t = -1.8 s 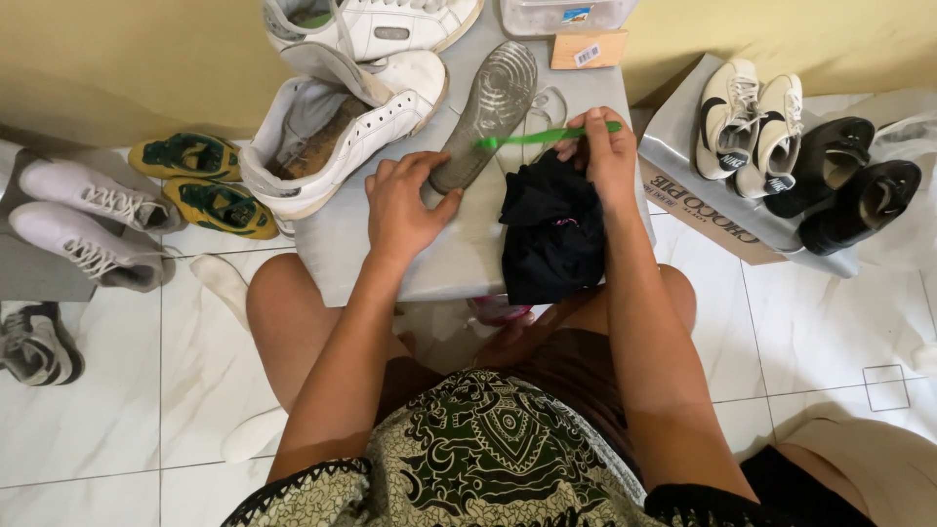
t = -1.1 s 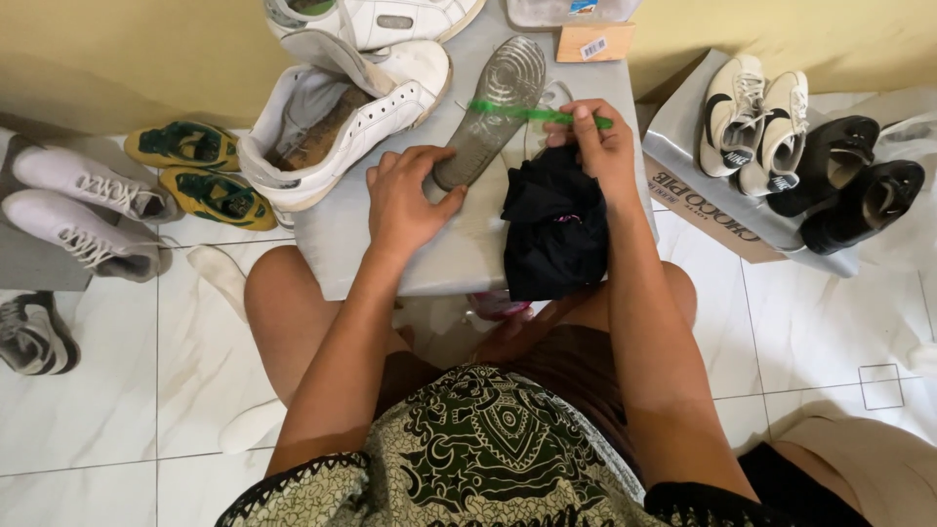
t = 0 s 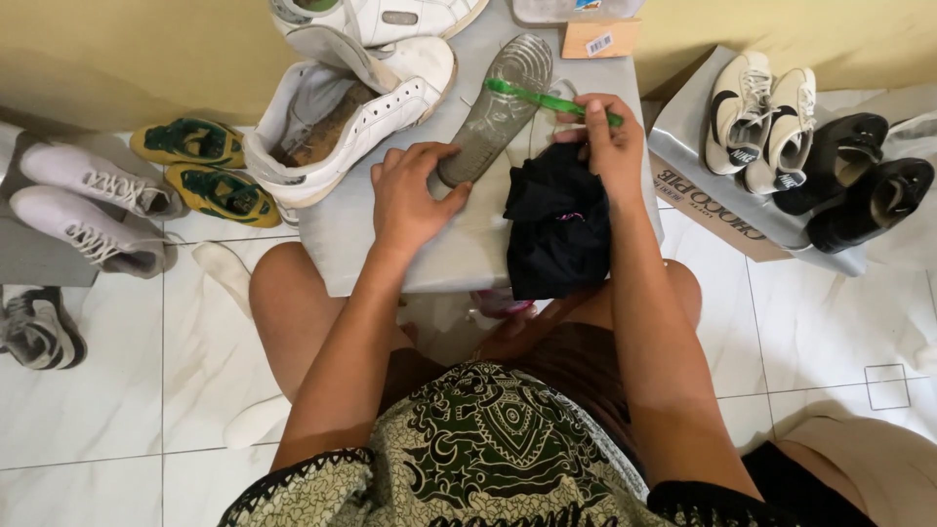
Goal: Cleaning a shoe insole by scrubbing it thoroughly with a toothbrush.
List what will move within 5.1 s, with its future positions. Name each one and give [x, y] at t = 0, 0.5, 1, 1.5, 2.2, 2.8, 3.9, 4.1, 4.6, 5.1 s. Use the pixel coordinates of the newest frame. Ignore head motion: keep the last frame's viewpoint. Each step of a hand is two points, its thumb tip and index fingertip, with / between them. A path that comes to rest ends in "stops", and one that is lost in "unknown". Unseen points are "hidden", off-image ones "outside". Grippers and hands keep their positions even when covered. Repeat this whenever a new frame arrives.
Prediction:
green toothbrush: [553, 102] [560, 127] [569, 124] [573, 127] [561, 117] [558, 130] [555, 139] [561, 132] [547, 141] [541, 144]
right hand: [597, 100]/[577, 104] [616, 101]/[591, 115] [632, 99]/[603, 110] [634, 102]/[604, 114] [615, 98]/[589, 111] [614, 100]/[587, 116] [609, 103]/[583, 121] [616, 102]/[590, 116] [598, 106]/[575, 127] [592, 108]/[567, 127]

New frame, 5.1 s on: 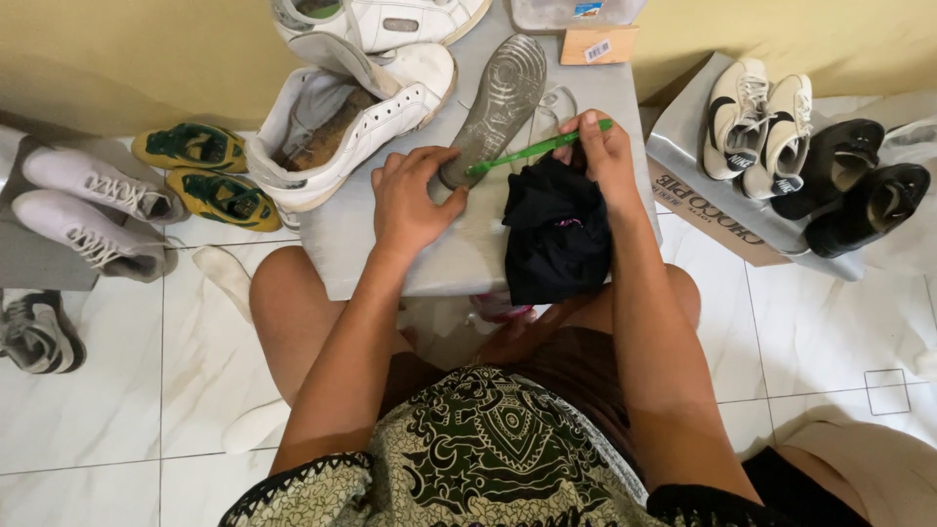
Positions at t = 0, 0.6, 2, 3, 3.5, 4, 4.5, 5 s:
green toothbrush: [540, 148] [555, 135] outside outside outside [605, 42] [525, 129] [529, 129]
left hand: [469, 192]/[456, 155] [469, 194]/[457, 157] [463, 194]/[454, 154] [464, 193]/[455, 155] [465, 192]/[455, 155] [462, 194]/[447, 142] [463, 193]/[434, 127] [464, 190]/[435, 128]
right hand: [591, 112]/[565, 131] [613, 108]/[585, 118] outside outside outside [668, 35]/[651, 44] [570, 89]/[554, 108] [577, 90]/[558, 109]

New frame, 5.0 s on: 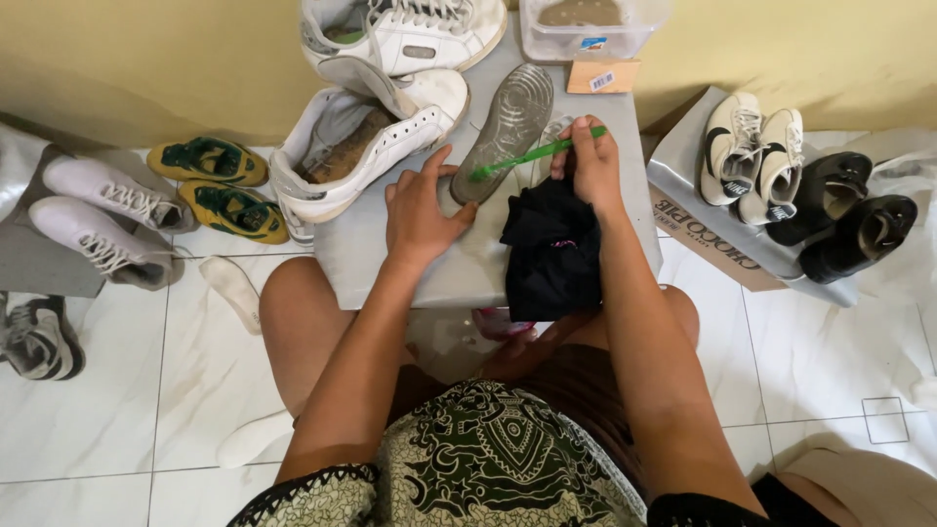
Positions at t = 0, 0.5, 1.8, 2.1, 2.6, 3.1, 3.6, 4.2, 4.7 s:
green toothbrush: [537, 152] [533, 156] [548, 147] [550, 142] [551, 140] [541, 144] [548, 132] [539, 148] [529, 153]
right hand: [583, 117]/[565, 134] [574, 119]/[557, 137] [598, 116]/[576, 131] [605, 118]/[581, 129] [604, 117]/[582, 128] [586, 124]/[569, 132] [592, 120]/[576, 127] [585, 119]/[566, 134] [568, 123]/[549, 141]

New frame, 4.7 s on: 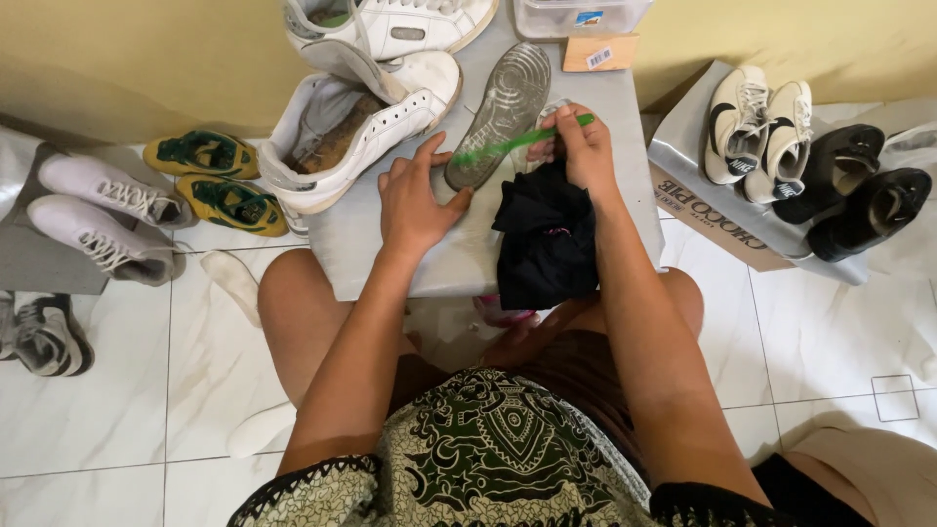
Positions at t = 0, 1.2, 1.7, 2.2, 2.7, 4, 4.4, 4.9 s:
green toothbrush: [524, 139] [527, 141] [530, 142] [537, 145] [538, 145] [561, 134] [543, 141] [555, 131]
right hand: [564, 106]/[545, 125] [572, 104]/[548, 126] [580, 103]/[555, 121] [589, 104]/[573, 113] [593, 102]/[579, 112] [622, 108]/[606, 111] [600, 107]/[584, 113] [617, 108]/[603, 109]

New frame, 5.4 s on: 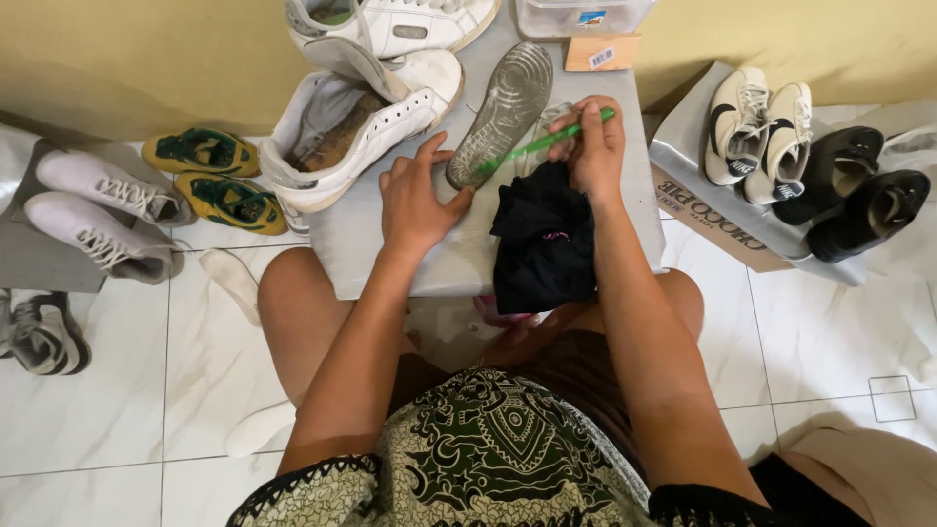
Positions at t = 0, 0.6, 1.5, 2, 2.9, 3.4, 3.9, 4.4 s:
green toothbrush: [546, 141] [552, 143] [587, 128] [646, 49] outside stops
gray shoe insole: [502, 116] [504, 118] [498, 129] [499, 132] [502, 138] [499, 144] [473, 180] [468, 177]
black cloth: [543, 239] [543, 239] [543, 239] [543, 239] [543, 239] [564, 223] [533, 195] [528, 193]
left hand: [470, 192]/[444, 135] [472, 195]/[447, 135] [474, 204]/[452, 137] [472, 205]/[453, 138] [471, 209]/[454, 148] [471, 215]/[460, 156] stops
right hand: [599, 102]/[588, 102] [608, 105]/[598, 102] [656, 116]/[643, 111] [736, 72]/[706, 61] [577, 165]/[575, 157] [630, 139]/[613, 144] [476, 123]/[487, 79] [488, 102]/[494, 71]

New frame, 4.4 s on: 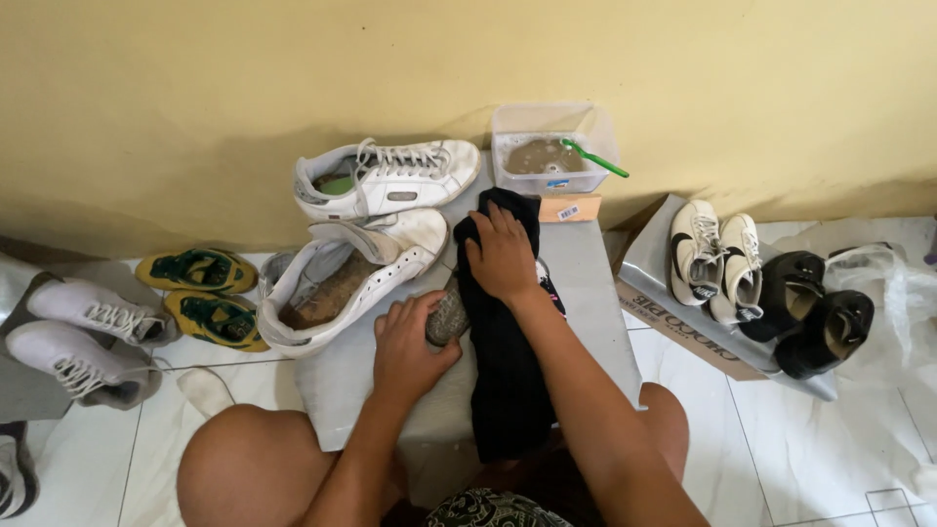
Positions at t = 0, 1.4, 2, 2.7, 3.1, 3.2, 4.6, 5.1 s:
gray shoe insole: [452, 307] [463, 297] [465, 295] [484, 256] [485, 244] [484, 240] [460, 278] [459, 276]
black cloth: [508, 325] [521, 333] [521, 339] [518, 378] [521, 368] [522, 360] [518, 335] [519, 335]
left hand: [453, 342]/[444, 293] [454, 340]/[445, 294] [452, 339]/[446, 297] [441, 334]/[415, 272] [454, 336]/[421, 279] [453, 332]/[423, 280] [455, 329]/[432, 281] [460, 323]/[449, 303]
right hand: [468, 239]/[472, 212] [476, 260]/[487, 227] [504, 235]/[513, 246] [443, 358]/[444, 341] [454, 321]/[468, 309] [457, 308]/[474, 298] [482, 238]/[488, 227] [470, 252]/[485, 247]

